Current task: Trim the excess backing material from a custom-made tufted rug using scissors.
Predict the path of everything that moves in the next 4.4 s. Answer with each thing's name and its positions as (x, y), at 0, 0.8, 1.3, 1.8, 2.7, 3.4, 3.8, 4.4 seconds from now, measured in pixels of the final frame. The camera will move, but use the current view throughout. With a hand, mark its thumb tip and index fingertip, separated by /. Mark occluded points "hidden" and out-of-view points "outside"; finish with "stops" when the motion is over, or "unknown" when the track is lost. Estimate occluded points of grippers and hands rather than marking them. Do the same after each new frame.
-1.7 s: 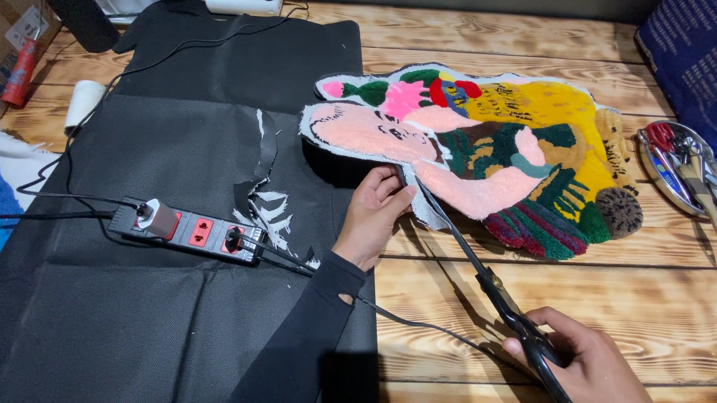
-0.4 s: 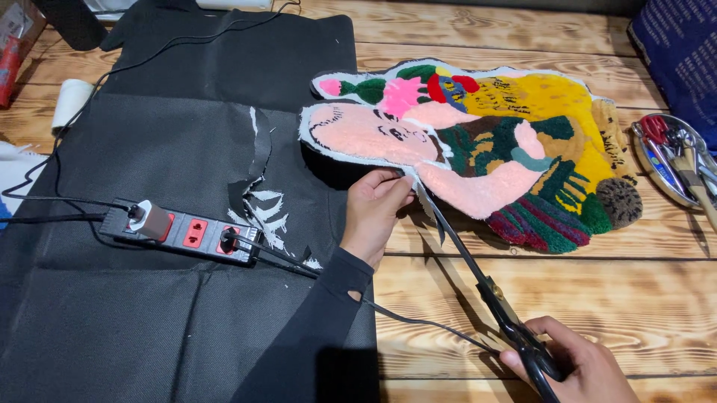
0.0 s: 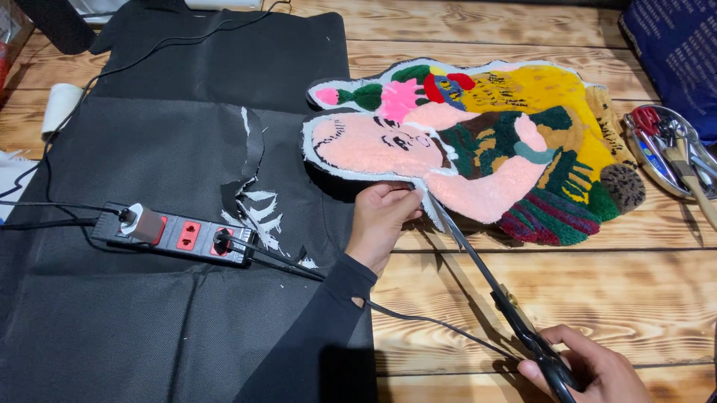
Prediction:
large black scissors: (502, 302) (500, 304) (493, 304) (487, 304) (490, 309) stops
left hand: (419, 193)/(420, 186) (423, 193)/(427, 188) (421, 195)/(424, 187) (421, 194)/(423, 185) (429, 196)/(429, 188) (433, 197)/(435, 186) stops
right hand: (523, 366)/(540, 350) (521, 369)/(539, 349) (511, 368)/(528, 352) (499, 364)/(517, 352) (500, 371)/(516, 360) (499, 372)/(511, 364) (502, 377)/(521, 365) (507, 380)/(527, 365)

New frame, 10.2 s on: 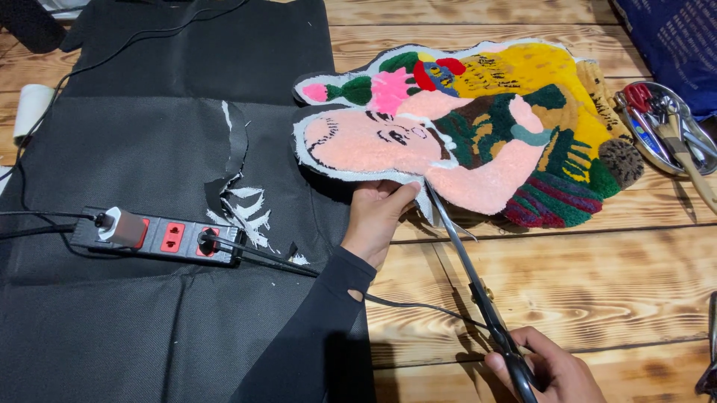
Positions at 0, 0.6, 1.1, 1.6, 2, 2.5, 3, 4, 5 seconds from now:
colorful tufted rug: (470, 124) (468, 126) (470, 126) (466, 130) (465, 135) (494, 100) (497, 86) (489, 88) (500, 86)
large black scissors: (481, 296) (481, 294) (491, 299) (564, 228) (527, 139) (571, 113) stops
left hand: (415, 185)/(415, 173) (413, 187)/(412, 177) (411, 191)/(406, 169) (403, 186)/(405, 177) (408, 186)/(406, 176) (431, 139)/(440, 135) (485, 85)/(492, 58) (482, 74)/(491, 62) (492, 91)/(488, 80)
right hand: (488, 353)/(503, 349) (492, 353)/(504, 350) (508, 368)/(524, 356) (597, 296)/(616, 269) (570, 174)/(584, 146) (486, 189)/(483, 148) (508, 117)/(488, 131) (512, 82)/(508, 82) (523, 130)/(546, 97)

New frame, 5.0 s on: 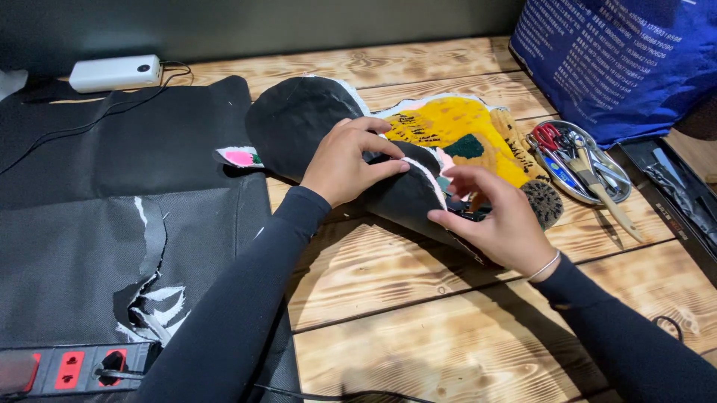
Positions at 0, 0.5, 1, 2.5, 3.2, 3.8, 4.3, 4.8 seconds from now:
left hand: (403, 168)/(399, 157) (405, 161)/(407, 154) (406, 160)/(407, 154) (404, 161)/(404, 153) (404, 163)/(404, 154) (403, 160)/(404, 152) (408, 160)/(406, 152) (388, 199)/(387, 162)
right hand: (439, 207)/(454, 172) (461, 232)/(452, 224) (454, 218)/(451, 223) (455, 212)/(451, 214) (470, 179)/(461, 192) (477, 229)/(463, 226) (489, 257)/(470, 232) (505, 242)/(491, 232)

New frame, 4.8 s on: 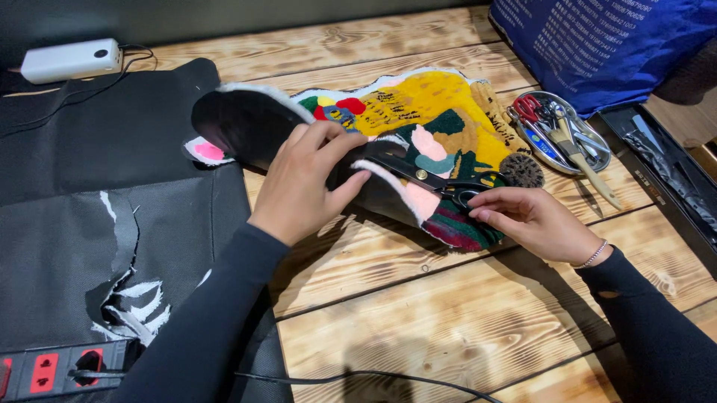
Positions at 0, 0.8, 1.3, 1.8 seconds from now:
colorful tufted rug: (383, 146) (405, 187) (404, 185) (399, 190)
left hand: (364, 178)/(360, 139) (334, 305)/(323, 283) (381, 320)/(395, 282) (357, 346)/(359, 325)
right hand: (484, 216)/(470, 207) (473, 281)/(460, 260) (472, 278)/(461, 259) (413, 293)/(413, 268)

